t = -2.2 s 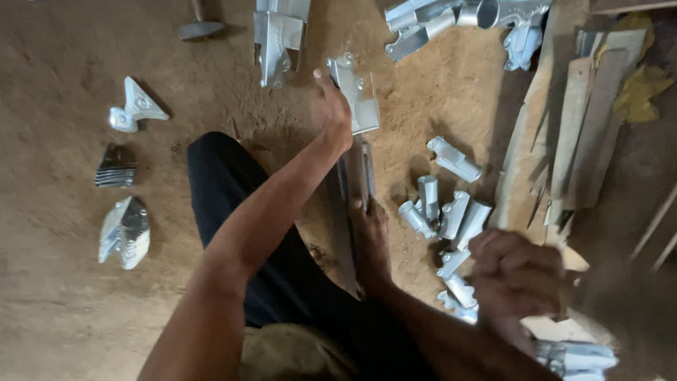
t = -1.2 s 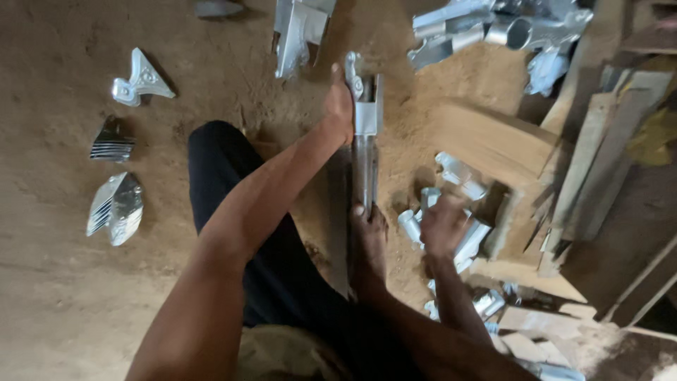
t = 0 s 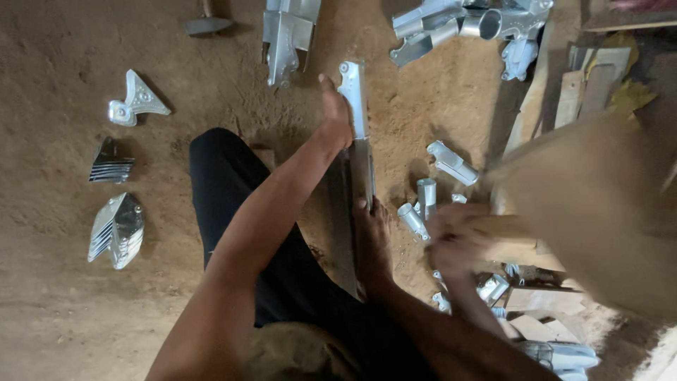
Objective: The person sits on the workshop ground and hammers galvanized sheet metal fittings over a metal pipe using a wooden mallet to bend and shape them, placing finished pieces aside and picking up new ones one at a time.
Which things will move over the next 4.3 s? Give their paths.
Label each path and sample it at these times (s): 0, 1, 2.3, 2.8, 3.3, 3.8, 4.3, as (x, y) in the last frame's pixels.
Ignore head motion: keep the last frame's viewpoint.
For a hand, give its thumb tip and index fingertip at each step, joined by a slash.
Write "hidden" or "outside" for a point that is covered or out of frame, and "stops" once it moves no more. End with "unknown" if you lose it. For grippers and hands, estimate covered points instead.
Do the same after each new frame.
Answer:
wooden mallet: (592, 212) (459, 131) (411, 113) (434, 195) (438, 154) (390, 111) (439, 81)
galvanized sheet metal fitting: (354, 101) (354, 104) (471, 193) hidden hidden hidden hidden
galvanized sheet metal fitting: (286, 48) (286, 48) (286, 48) (274, 39) (357, 141) (349, 137) (341, 127)
left hand: (323, 74)/(366, 94) (324, 72)/(377, 93) (442, 158)/(447, 131) (289, 47)/outside (365, 127)/(344, 95) (305, 56)/(318, 82) (302, 51)/(348, 82)
right hand: (449, 220)/(437, 219) (440, 198)/(435, 209) (397, 183)/(403, 164) (445, 248)/(447, 204) (432, 209)/(452, 197) (413, 164)/(398, 172) (419, 154)/(409, 159)

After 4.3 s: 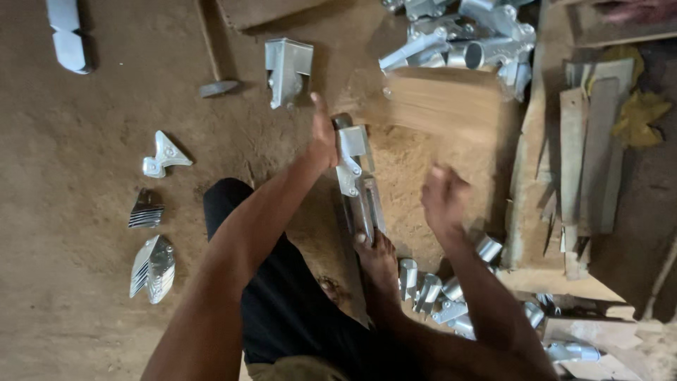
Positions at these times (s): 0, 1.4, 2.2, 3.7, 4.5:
wooden mallet: (444, 106) (464, 172) (511, 234) (537, 157) (455, 159)
galvanized sheet metal fitting: (351, 159) (348, 132) (367, 134) (359, 136) (358, 132)
left hand: (312, 93)/(359, 115) (364, 164)/(371, 121) (326, 113)/(340, 127) (332, 111)/(384, 120) (339, 116)/(357, 123)
right hand: (432, 178)/(423, 183) (457, 222)/(448, 243) (458, 241)/(448, 240) (477, 225)/(472, 224) (441, 215)/(429, 208)

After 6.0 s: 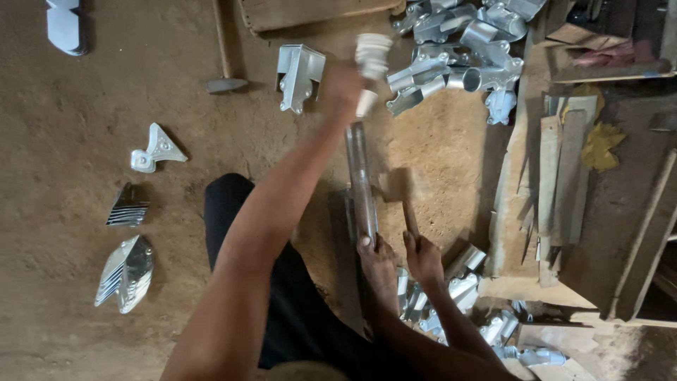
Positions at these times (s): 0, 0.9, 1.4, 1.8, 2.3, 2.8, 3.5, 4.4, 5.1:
wooden mallet: (402, 188) (430, 175) (431, 174) (389, 151) (466, 133) (385, 133) (446, 190) (512, 212) (513, 209)
galvanized sheet metal fitting: (369, 72) (354, 172) (352, 167) (348, 172) (343, 165) (345, 159) (356, 146) (352, 146) (349, 146)
left hand: (362, 60)/(375, 73) (359, 165)/(329, 125) (309, 101)/(343, 124) (306, 104)/(334, 122) (311, 100)/(362, 126) (317, 100)/(365, 119) (368, 171)/(364, 120) (316, 122)/(331, 138) (330, 113)/(372, 129)
right hand: (403, 233)/(410, 249) (419, 219)/(413, 234) (438, 198)/(425, 203) (405, 204)/(405, 198) (412, 192)/(410, 195) (399, 184)/(396, 200) (434, 234)/(426, 254) (444, 239)/(432, 249) (426, 215)/(410, 230)

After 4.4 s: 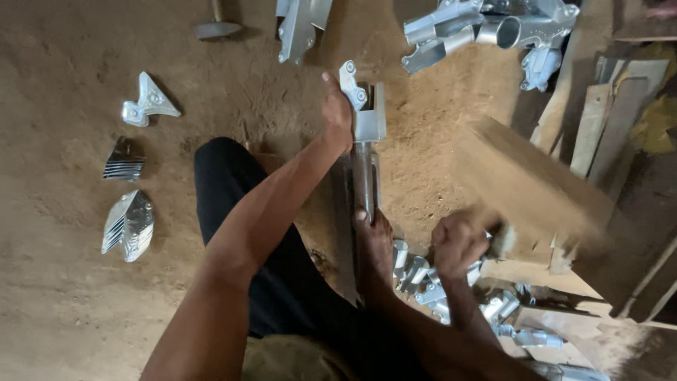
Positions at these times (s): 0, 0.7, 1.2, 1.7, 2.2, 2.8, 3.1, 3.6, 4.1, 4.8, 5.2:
wooden mallet: (534, 190) (536, 186) (457, 139) (468, 129) (448, 148) (662, 329) (593, 238) (402, 118) (410, 194) (451, 139) (558, 247)
galvanized sheet metal fitting: (364, 106) (359, 106) (359, 106) (362, 103) (362, 105) (361, 108) (363, 109) (362, 106) (495, 277) hidden hidden
galvanized sheet metal fitting: (303, 25) (303, 25) (303, 25) (303, 25) (303, 25) (303, 25) (303, 25) (303, 25) (303, 25) (368, 147) (365, 135)
left hand: (326, 76)/(344, 95) (342, 66)/(388, 87) (322, 77)/(372, 91) (338, 78)/(358, 90) (339, 77)/(357, 90) (334, 74)/(382, 99) (346, 78)/(379, 99) (345, 72)/(380, 97) (455, 161)/(471, 108) (375, 132)/(350, 91) (317, 63)/(330, 84)
right hand: (454, 213)/(440, 222) (438, 185)/(420, 199) (443, 196)/(435, 214) (420, 201)/(411, 195) (430, 204)/(423, 215) (410, 213)/(401, 203) (379, 205)/(381, 207) (413, 194)/(414, 204) (405, 222)/(412, 233) (431, 194)/(425, 204) (446, 200)/(447, 190)

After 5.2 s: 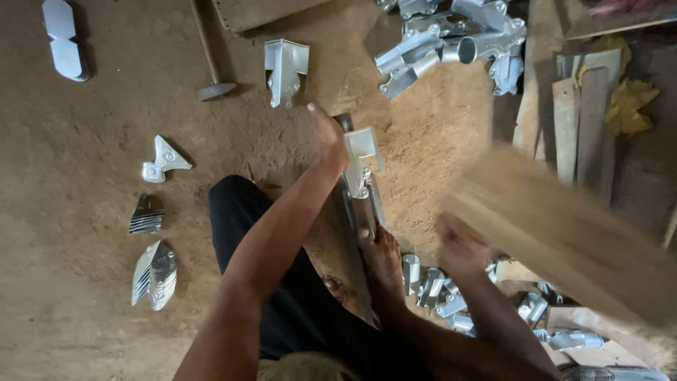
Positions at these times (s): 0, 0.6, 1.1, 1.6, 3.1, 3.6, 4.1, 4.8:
wooden mallet: (566, 238) (439, 98) (533, 141) (424, 111) (556, 183) (438, 144) (444, 150) (564, 154)
galvanized sheet metal fitting: (362, 161) (354, 159) (354, 151) (351, 152) (358, 135) stops
left hand: (310, 104)/(325, 121) (312, 98)/(354, 118) (320, 86)/(377, 105) (308, 90)/(353, 99) (322, 118)/(345, 132) (330, 114)/(375, 126) (341, 122)/(364, 129) (337, 117)/(360, 118)
right hand: (447, 209)/(448, 200) (436, 174)/(427, 187) (443, 174)/(426, 180) (427, 166)/(418, 189) (467, 220)/(450, 227) (442, 209)/(422, 216) (439, 196)/(434, 215) (440, 223)/(431, 226)

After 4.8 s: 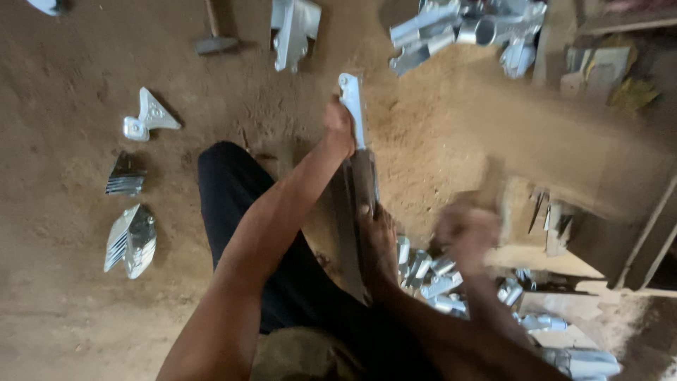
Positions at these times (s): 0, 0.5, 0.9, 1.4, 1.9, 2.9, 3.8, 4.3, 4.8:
wooden mallet: (561, 148) (443, 145) (590, 145) (609, 176) (403, 175) (468, 97) (508, 116) (383, 101) (432, 126)
galvanized sheet metal fitting: (352, 111) (351, 113) (351, 113) (354, 113) (464, 133) hidden hidden hidden hidden
galvanized sheet metal fitting: (294, 32) (294, 32) (294, 32) (294, 32) (294, 32) (357, 140) (348, 137) (347, 125) (353, 125)
left hand: (334, 92)/(356, 96) (335, 87)/(360, 98) (329, 87)/(372, 106) (332, 91)/(368, 114) (450, 134)/(446, 112) (359, 115)/(342, 100) (306, 66)/(344, 96) (313, 56)/(368, 82) (341, 52)/(348, 66)
right hand: (433, 208)/(423, 210) (426, 202)/(420, 215) (477, 208)/(468, 210) (473, 204)/(449, 204) (406, 215)/(416, 226) (469, 191)/(455, 182) (422, 158)/(417, 165) (402, 158)/(403, 162) (424, 177)/(412, 192)

